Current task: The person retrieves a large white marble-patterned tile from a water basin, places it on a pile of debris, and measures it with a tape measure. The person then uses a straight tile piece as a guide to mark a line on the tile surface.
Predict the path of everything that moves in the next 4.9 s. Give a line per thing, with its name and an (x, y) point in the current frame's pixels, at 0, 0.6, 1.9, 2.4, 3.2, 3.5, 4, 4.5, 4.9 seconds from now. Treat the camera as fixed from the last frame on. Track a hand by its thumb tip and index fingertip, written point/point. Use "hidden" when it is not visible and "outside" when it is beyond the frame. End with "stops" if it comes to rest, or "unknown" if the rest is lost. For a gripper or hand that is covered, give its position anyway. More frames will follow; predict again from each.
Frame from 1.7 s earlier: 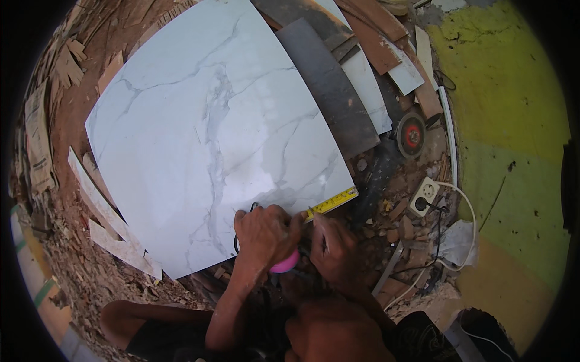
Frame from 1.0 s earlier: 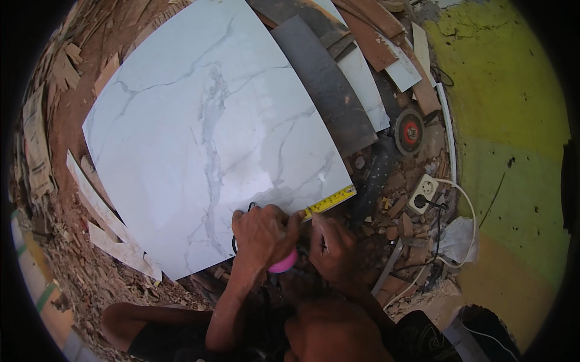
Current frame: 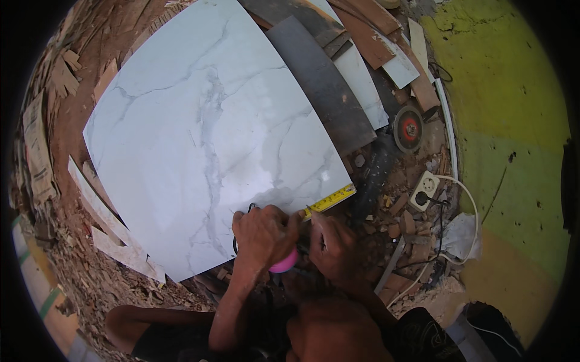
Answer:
pink tape measure with yellow blade: (284, 261) (284, 261) (284, 260) (285, 261) (284, 260) (283, 260) (283, 260) (290, 249) hidden
left hand: (297, 213)/(281, 227) (295, 214)/(281, 228) (298, 214)/(282, 226) (298, 214)/(282, 227) (298, 214)/(283, 226) (296, 215)/(279, 228) (297, 217)/(279, 229) (298, 210)/(278, 217) (273, 183)/(257, 191)
right hand: (319, 224)/(315, 213) (316, 222)/(313, 211) (318, 223)/(315, 212) (318, 221)/(314, 211) (317, 220)/(313, 210) (317, 222)/(313, 210) (320, 218)/(317, 207) (346, 190)/(350, 175) (349, 169)/(357, 164)

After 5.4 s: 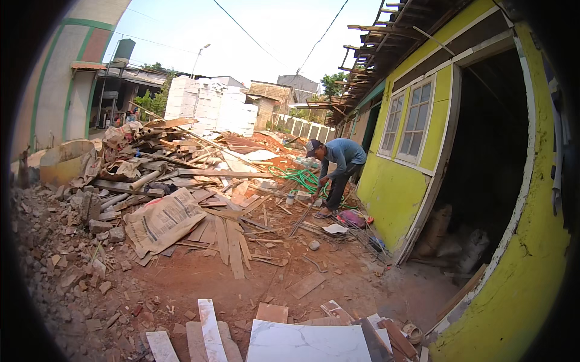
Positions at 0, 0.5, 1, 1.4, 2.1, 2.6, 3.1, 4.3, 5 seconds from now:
pink tape measure with yellow blade: hidden hidden (333, 337) (310, 359) outside hidden hidden outside outside
left hand: outside (332, 357)/outside (332, 351)/(343, 358) (304, 349)/(316, 356) (263, 348)/(272, 357) (239, 361)/outside outside outside outside
right hand: outside (337, 353)/(342, 355) (317, 355)/(323, 357) (298, 352)/(304, 356) (273, 360)/outside (256, 361)/outside outside outside outside

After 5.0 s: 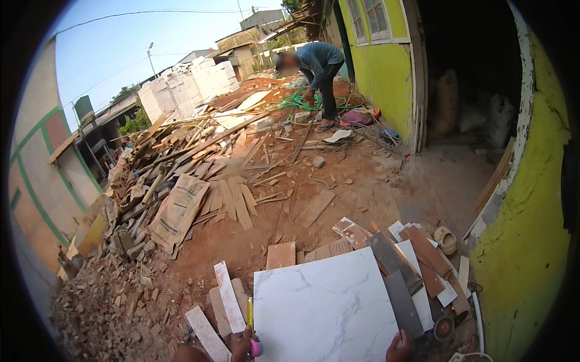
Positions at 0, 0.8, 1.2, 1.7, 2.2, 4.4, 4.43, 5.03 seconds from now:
pink tape measure with yellow blade: (256, 347) (312, 295) (334, 288) (331, 287) (330, 286) (336, 277) (332, 275) (229, 258)
left hand: (249, 327)/(256, 336) (329, 276)/(322, 289) (352, 276)/(340, 287) (351, 273)/(340, 284) (347, 270)/(337, 280) (352, 259)/(345, 272) (349, 254)/(343, 268) (239, 231)/(237, 246)
right hand: (396, 333)/(401, 329) (398, 338)/(402, 332) (398, 340)/(402, 334) (398, 342)/(402, 336) (399, 339)/(402, 334) (383, 273)/(382, 275) (381, 275)/(380, 276) (289, 273)/(290, 268)

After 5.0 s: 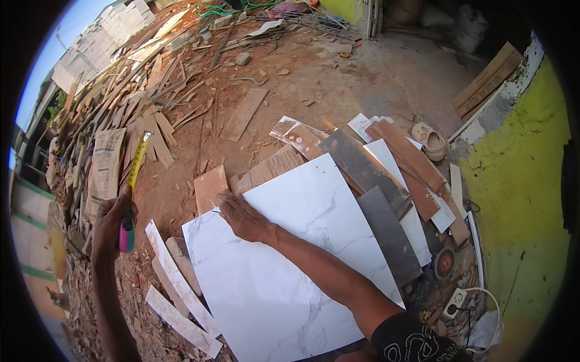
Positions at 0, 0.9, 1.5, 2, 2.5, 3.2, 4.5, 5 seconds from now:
pink tape measure with yellow blade: (127, 235) (135, 260) (188, 249) (275, 211) (284, 210) (286, 211) stops
thin metal scribing nail: (216, 211) hidden hidden (376, 230) (342, 197) (314, 185) stops
left hand: (125, 188)/(131, 212) (134, 215)/(141, 240) (204, 208)/(201, 233) (300, 185)/(289, 203) (307, 186)/(295, 202) (304, 189)/(288, 197) stops
right hand: (222, 215)/(223, 207) (377, 132)/(378, 122) (388, 163)/(388, 165) (382, 230)/(381, 231) (346, 203)/(348, 207) (318, 189)/(320, 191) (315, 188)/(318, 192) (313, 190)/(315, 190)

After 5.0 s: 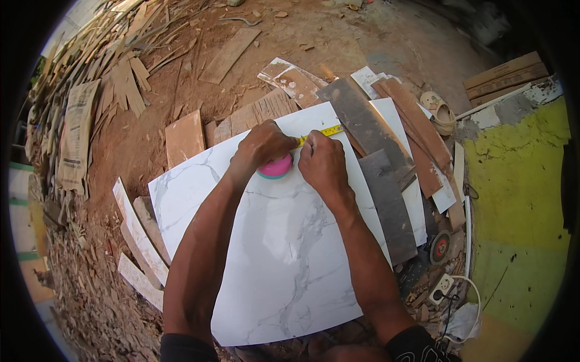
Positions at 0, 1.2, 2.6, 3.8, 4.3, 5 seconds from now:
pink tape measure with yellow blade: (275, 165) (276, 165) (274, 165) (281, 171) (339, 265) (349, 279)
left hand: (297, 141)/(274, 150) (296, 143)/(276, 148) (291, 140)/(279, 146) (317, 141)/(297, 162) (337, 220)/(351, 218) (279, 278)/(279, 262)
right hand: (306, 145)/(308, 145) (307, 145)/(310, 146) (307, 143)/(310, 146) (376, 156)/(376, 142) (362, 246)/(349, 228) (365, 271)/(355, 246)

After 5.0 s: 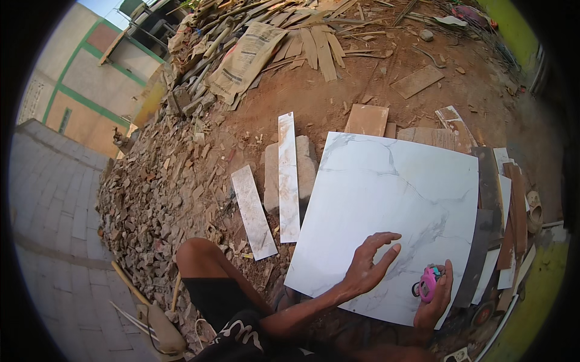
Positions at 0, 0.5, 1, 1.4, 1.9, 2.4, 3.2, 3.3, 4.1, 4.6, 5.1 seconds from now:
pink tape measure with yellow blade: (429, 283) (458, 325) (435, 341) (427, 345) hidden hidden hidden hidden (412, 352) stops
long narrow tile strip, white face and brown back: (288, 177) (285, 175) (267, 167) (299, 170) (318, 166) (355, 160) (466, 229) (466, 236) (432, 253) (435, 257) (437, 254)
left hand: (397, 247)/(399, 239) (295, 202)/(272, 193) (253, 175)/(267, 179) (281, 187)/(306, 187) (300, 195)/(317, 193) (342, 239)/(326, 206) (370, 266)/(382, 243) (374, 259)/(387, 238) (387, 189)/(403, 174) (413, 184)/(432, 157) (418, 173)/(440, 155)
right hand: (446, 279)/(445, 262) (463, 322)/(474, 317) (442, 334)/(453, 332) (434, 337)/(445, 336) (434, 340)/(444, 339) (454, 280)/(467, 268) (524, 210)/(512, 201) (525, 223)/(512, 210) (464, 324)/(465, 310) (405, 343)/(406, 336) (404, 339)/(406, 330)

